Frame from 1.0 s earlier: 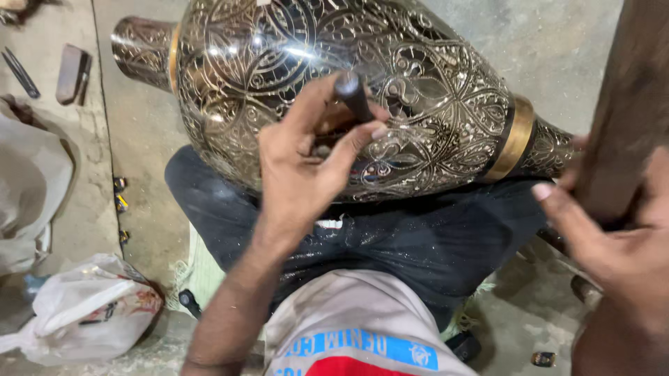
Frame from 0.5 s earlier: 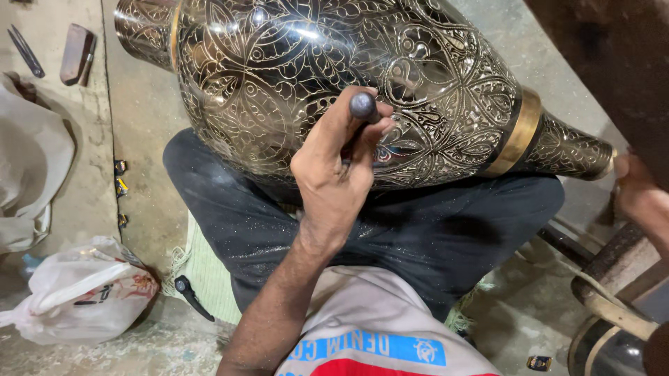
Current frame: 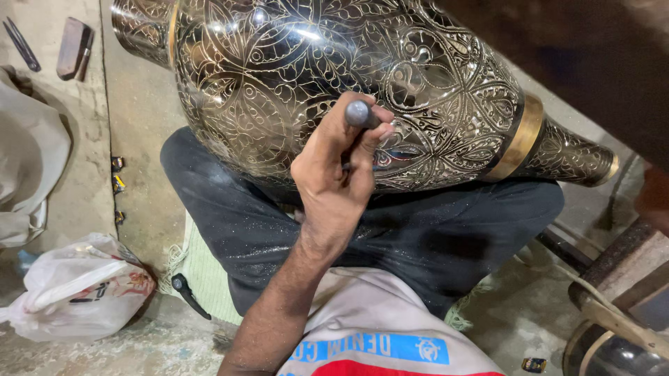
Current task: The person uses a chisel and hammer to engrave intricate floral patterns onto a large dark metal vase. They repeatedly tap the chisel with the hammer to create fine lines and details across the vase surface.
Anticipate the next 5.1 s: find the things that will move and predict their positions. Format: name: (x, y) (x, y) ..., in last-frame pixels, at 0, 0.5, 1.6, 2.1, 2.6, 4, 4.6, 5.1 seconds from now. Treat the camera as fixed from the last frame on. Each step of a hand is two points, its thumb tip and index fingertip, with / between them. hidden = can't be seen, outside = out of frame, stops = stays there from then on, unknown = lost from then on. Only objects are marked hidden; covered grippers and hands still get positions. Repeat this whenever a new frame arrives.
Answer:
large engraved dark metal vase: (345, 84) (345, 84) (345, 84) (358, 102) (363, 95) (352, 69) stops
small metal engraving chisel: (363, 116) hidden (98, 87) (117, 48) (140, 1) (365, 155) (390, 155) hidden
wooden stick hammer: (575, 68) (458, 106) (425, 294) (425, 294) (425, 294) (490, 252) (501, 201) (464, 179)
left hand: (380, 128)/(367, 101) (383, 128)/(372, 109) (98, 59)/(85, 61) (71, 10)/outside (72, 21)/(141, 8) (383, 167)/(373, 140) (402, 165)/(391, 138) (396, 158)/(382, 140)
right hand: (591, 159)/(596, 111) (570, 171)/(586, 107) (514, 247)/(518, 233) outside/(657, 137) (660, 150)/outside (453, 304)/(460, 282) (520, 250)/(537, 229) (519, 244)/(545, 213)

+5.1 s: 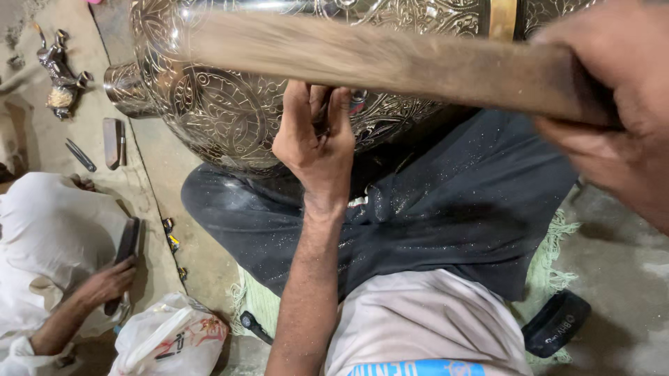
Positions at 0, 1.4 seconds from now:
wooden stick hammer: (402, 65) (545, 115)
left hand: (341, 90)/(305, 69) (165, 235)/(148, 226)
right hand: (512, 116)/(518, 57) (509, 111)/(532, 96)

